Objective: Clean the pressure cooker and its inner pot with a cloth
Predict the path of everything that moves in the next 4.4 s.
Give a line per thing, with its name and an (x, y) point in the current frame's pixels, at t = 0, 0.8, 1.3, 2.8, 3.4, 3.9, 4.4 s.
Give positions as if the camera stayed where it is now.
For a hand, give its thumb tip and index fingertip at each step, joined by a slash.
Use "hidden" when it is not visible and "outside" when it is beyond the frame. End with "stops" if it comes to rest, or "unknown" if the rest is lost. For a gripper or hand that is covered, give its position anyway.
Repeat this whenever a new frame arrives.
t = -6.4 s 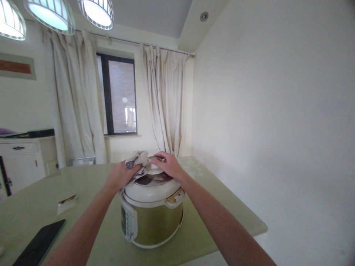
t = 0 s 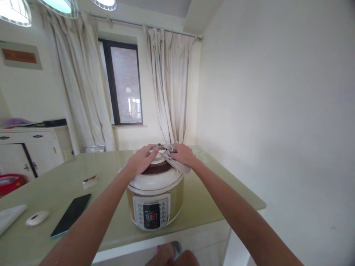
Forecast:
beige patterned cloth: (174, 158) (156, 182) (169, 166) (176, 158) (170, 175) (178, 187) (185, 198)
left hand: (157, 149)/(157, 148) (150, 144)/(155, 145) (147, 141)/(153, 144) (155, 152)/(157, 147) stops
right hand: (166, 156)/(169, 153) (149, 205)/(145, 177) (170, 163)/(171, 156) (169, 150)/(171, 150) (170, 191)/(170, 167) unknown

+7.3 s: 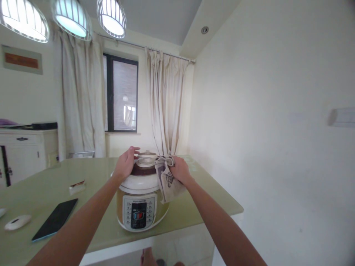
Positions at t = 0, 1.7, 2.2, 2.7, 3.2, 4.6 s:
beige patterned cloth: (167, 177) (125, 156) (134, 151) (125, 155) (137, 155) (146, 152)
left hand: (132, 145)/(140, 149) (126, 159)/(120, 163) (139, 153)/(138, 157) (129, 160)/(125, 163) (138, 160)/(135, 164) (149, 154)/(147, 156)
right hand: (167, 163)/(166, 162) (153, 145)/(151, 148) (148, 151)/(144, 154) (146, 152)/(142, 155) (156, 151)/(153, 155) (156, 155)/(159, 156)

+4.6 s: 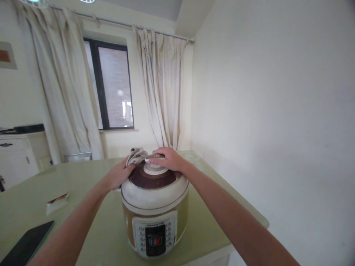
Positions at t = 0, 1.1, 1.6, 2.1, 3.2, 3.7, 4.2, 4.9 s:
beige patterned cloth: (136, 157) (166, 194) (132, 199) (116, 184) (139, 233) hidden hidden (163, 225)
left hand: (139, 160)/(139, 161) (188, 260)/(190, 221) (138, 193)/(135, 174) (123, 177)/(122, 176) (142, 233)/(132, 215) unknown
right hand: (148, 162)/(153, 161) (151, 157)/(152, 160) (152, 156)/(152, 159) (149, 162)/(149, 156) (150, 161)/(150, 157) (152, 160)/(151, 155) (154, 154)/(153, 153) (195, 205)/(186, 199)

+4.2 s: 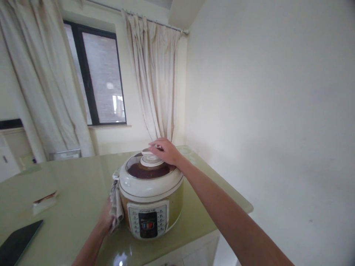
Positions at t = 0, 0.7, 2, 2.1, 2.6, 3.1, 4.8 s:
beige patterned cloth: hidden (159, 215) (203, 194) (184, 169) (171, 162) (173, 156) (175, 169)
right hand: (148, 149)/(147, 148) (190, 195)/(181, 190) (210, 188)/(218, 168) (194, 172)/(194, 155) (174, 153)/(169, 148) (169, 149)/(167, 144) (166, 178)/(165, 158)

